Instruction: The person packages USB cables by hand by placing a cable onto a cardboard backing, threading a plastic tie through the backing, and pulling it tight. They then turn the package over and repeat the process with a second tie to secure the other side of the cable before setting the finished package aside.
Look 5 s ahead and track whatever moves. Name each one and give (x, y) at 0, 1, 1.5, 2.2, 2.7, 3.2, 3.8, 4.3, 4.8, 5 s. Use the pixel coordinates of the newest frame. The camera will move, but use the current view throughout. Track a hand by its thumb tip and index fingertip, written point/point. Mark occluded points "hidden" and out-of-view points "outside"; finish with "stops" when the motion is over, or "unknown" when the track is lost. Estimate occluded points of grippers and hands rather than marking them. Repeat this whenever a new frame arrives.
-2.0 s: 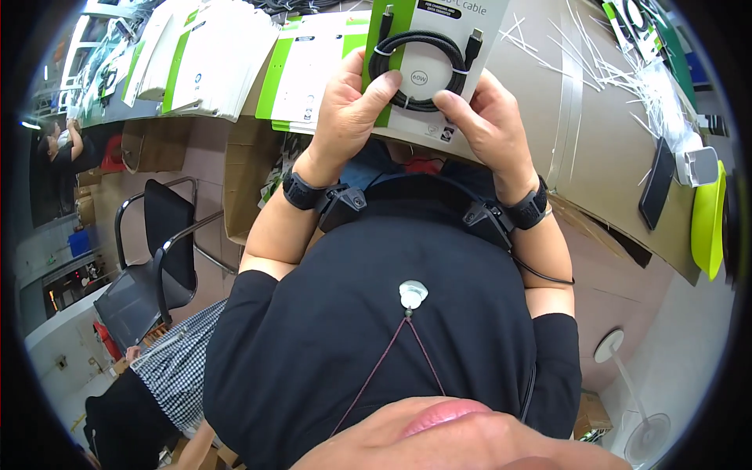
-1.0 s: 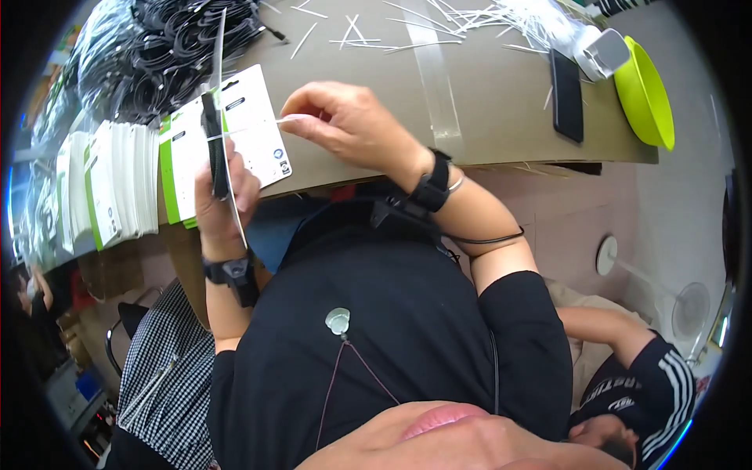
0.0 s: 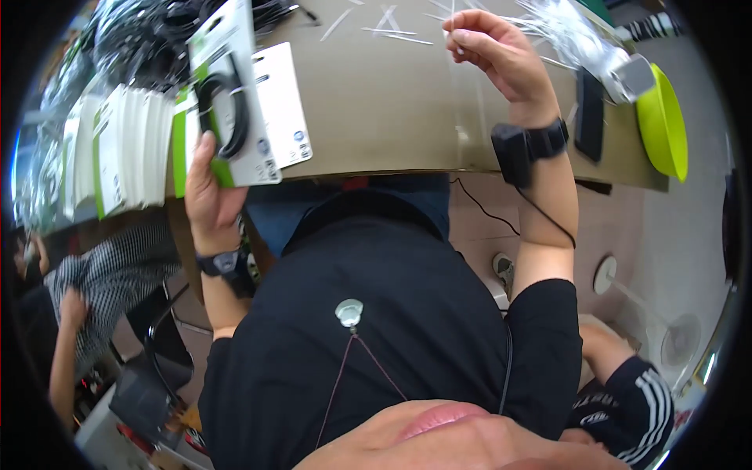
green and white card with coiled cable attached: (231, 96) (219, 116) (280, 99) (266, 74) (292, 73) (318, 99) (252, 76) (270, 83) (254, 102) (265, 109)
white zip tie: (206, 113) (231, 99) (247, 92) (246, 106) (242, 113) (237, 121) (217, 95) (231, 88) (239, 84) (243, 82)
white zip tie: (452, 23) (310, 128) (259, 148) (301, 107) (304, 121) (296, 120) (285, 119) (274, 123) (290, 148) (318, 118)
left hand: (205, 138)/(224, 105) (218, 124)/(247, 115) (242, 113)/(275, 91) (270, 121)/(253, 100) (291, 132)/(261, 108) (297, 140)/(272, 121) (263, 118)/(247, 90) (247, 117)/(255, 78) (264, 111)/(289, 117) (267, 120)/(289, 127)
right hand: (464, 31)/(453, 34) (334, 125)/(330, 120) (325, 124)/(324, 115) (312, 125)/(310, 129) (313, 123)/(320, 130) (307, 125)/(306, 130) (340, 81)/(335, 62) (320, 99)/(316, 90) (306, 131)/(299, 105) (295, 132)/(293, 117)

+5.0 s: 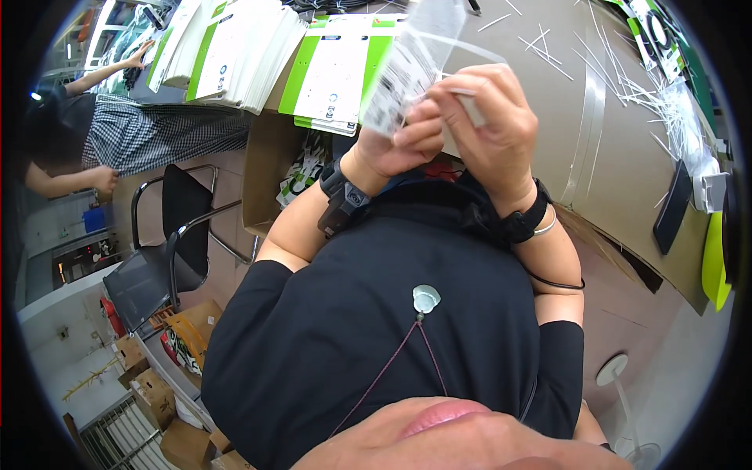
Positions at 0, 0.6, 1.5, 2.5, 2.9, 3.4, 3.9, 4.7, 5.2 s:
green and white card with coiled cable attached: (409, 65) (439, 32) outside outside outside outside outside hidden hidden
coiled black USB cable: hidden hidden hidden outside outside outside outside (423, 47) (452, 98)
coiled black USB cable: hidden hidden hidden outside (483, 23) hidden hidden hidden hidden
white zip tie: (461, 94) (432, 76) hidden hidden hidden hidden hidden hidden hidden
left hand: (402, 76)/(426, 91) (410, 52)/(418, 33) (445, 132)/(437, 94) (434, 116)/(434, 94) (425, 13)/(431, 4) outside outside (386, 54)/(403, 49) (414, 64)/(441, 92)
right hand: (433, 97)/(438, 82) (489, 102)/(482, 77) outside outside outside outside (448, 20)/outside (491, 57)/(473, 56) (502, 68)/(467, 59)

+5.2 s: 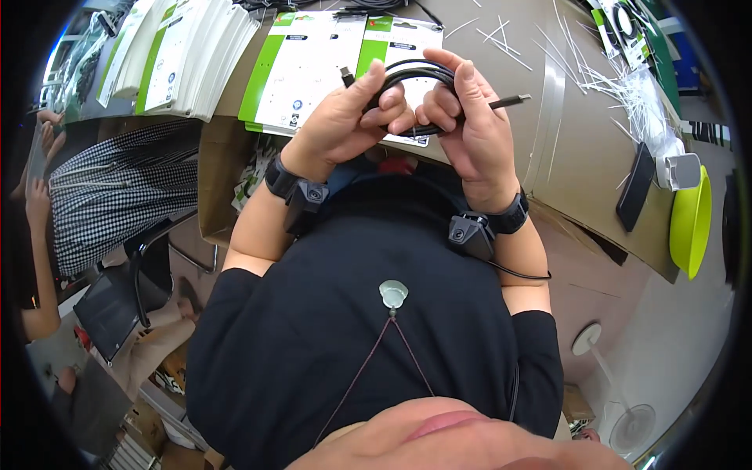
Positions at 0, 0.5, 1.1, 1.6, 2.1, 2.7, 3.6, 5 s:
green and white backing card: (399, 73) (399, 73) (399, 73) (408, 81) (437, 71) (452, 35) (368, 43) (425, 58)
coiled black USB cable: (411, 98) (413, 97) (403, 83) (404, 86) (440, 84) (417, 45) (308, 12) (385, 59)
white zip tie: hidden hidden hidden hidden hidden hidden (565, 64) (408, 83)
left hand: (371, 64)/(399, 92) (413, 74)/(419, 66) (390, 62)/(391, 53) (396, 66)/(395, 56) (419, 83)/(414, 36) (388, 76)/(398, 47) (317, 63)/(332, 43) (383, 90)/(388, 69)
right hand: (464, 66)/(426, 57) (444, 71)/(425, 63) (467, 71)/(452, 68) (405, 35)/(401, 53) (427, 61)/(425, 51) (445, 56)/(454, 45) (564, 71)/(556, 67) (429, 98)/(425, 99)

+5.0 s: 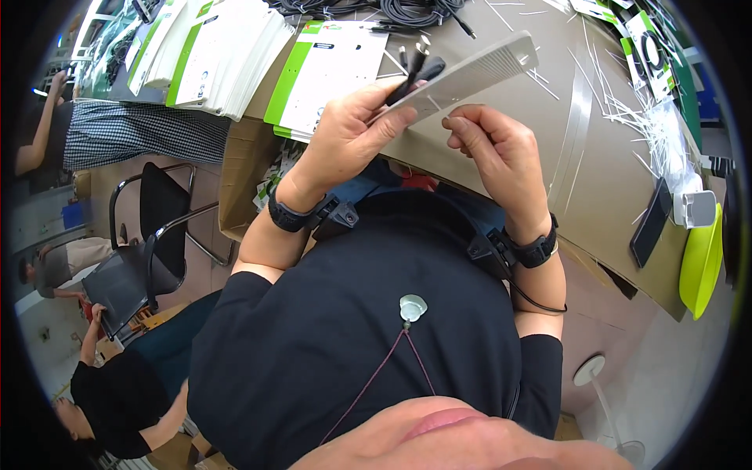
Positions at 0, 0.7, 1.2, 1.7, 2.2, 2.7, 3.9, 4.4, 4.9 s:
green and white backing card: (452, 82) (438, 139) (430, 158) (429, 154) (434, 147) (428, 148) (424, 131) stops
coiled black USB cable: (414, 80) (432, 123) (419, 139) (420, 137) (419, 130) (412, 134) hidden hidden hidden
white zip tie: (435, 105) (438, 150) (448, 162) (439, 155) (431, 135) (430, 166) (452, 127) stops
left hand: (409, 111)/(416, 89) (413, 143)/(444, 126) (406, 167)/(429, 162) (399, 164)/(425, 157) (397, 157)/(422, 143) (397, 150)/(402, 137) (439, 131)/(440, 120) (433, 123)/(438, 118) (435, 124)/(439, 117)
right hand: (454, 121)/(450, 122) (465, 122)/(469, 117) (460, 139)/(453, 130) (449, 140)/(447, 124) (449, 178)/(437, 167) (443, 192)/(435, 183) (470, 121)/(464, 115) (467, 140)/(467, 126) (462, 137)/(464, 122)

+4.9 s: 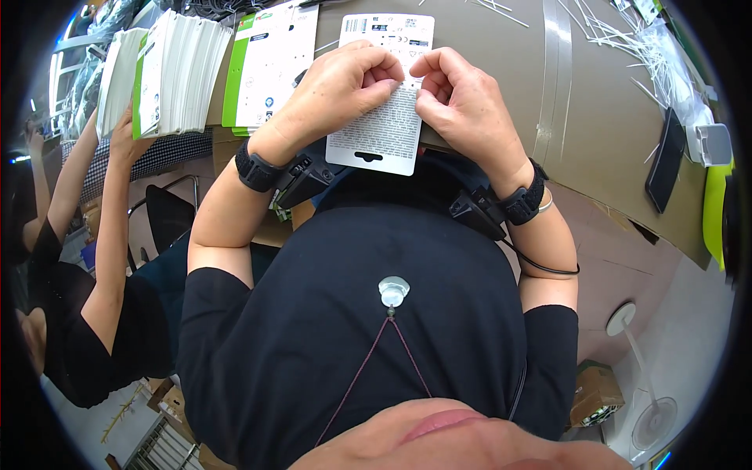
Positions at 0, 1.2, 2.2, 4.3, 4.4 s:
green and white backing card: (380, 95) (386, 93) (391, 112) stops
coiled black USB cable: hidden (313, 68) (382, 103) (382, 116) (382, 116)
white zip tie: (409, 81) (423, 77) hidden (402, 137) (402, 137)
left hand: (387, 83)/(391, 74) (377, 91)/(405, 63) (364, 94)/(350, 70) (360, 109)/(371, 78) (361, 110)/(371, 79)
right hand: (419, 90)/(419, 73) (429, 83)/(431, 66) (398, 95)/(400, 75) (392, 97)/(391, 73) (391, 96)/(391, 74)

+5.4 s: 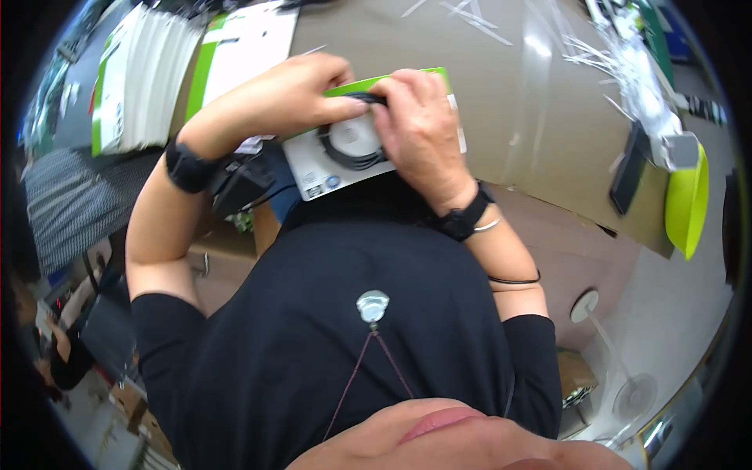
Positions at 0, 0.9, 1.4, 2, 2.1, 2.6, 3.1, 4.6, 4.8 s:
green and white backing card: (371, 134) (341, 82) (235, 63) (229, 74) (228, 76) (266, 76) (222, 78) (244, 87) (250, 86)
coiled black USB cable: (356, 130) (317, 104) hidden hidden hidden (240, 113) hidden hidden hidden
white zip tie: hidden (348, 118) (269, 62) (260, 96) (258, 102) (314, 103) (264, 111) (282, 128) (290, 130)
white zip tie: hidden (534, 21) (392, 38) (341, 71) (342, 70) (372, 69) (366, 29) (342, 83) (338, 85)
left hand: (358, 107)/(336, 85) (290, 87)/(308, 73) (248, 68)/(296, 40) unknown
right hand: (380, 107)/(378, 90) (555, 39)/(562, 39) (426, 69)/(420, 52) (382, 78)/(380, 70) (383, 78)/(381, 70) (402, 68)/(401, 52) (415, 61)/(415, 47) (377, 96)/(364, 70) (361, 94)/(350, 71)

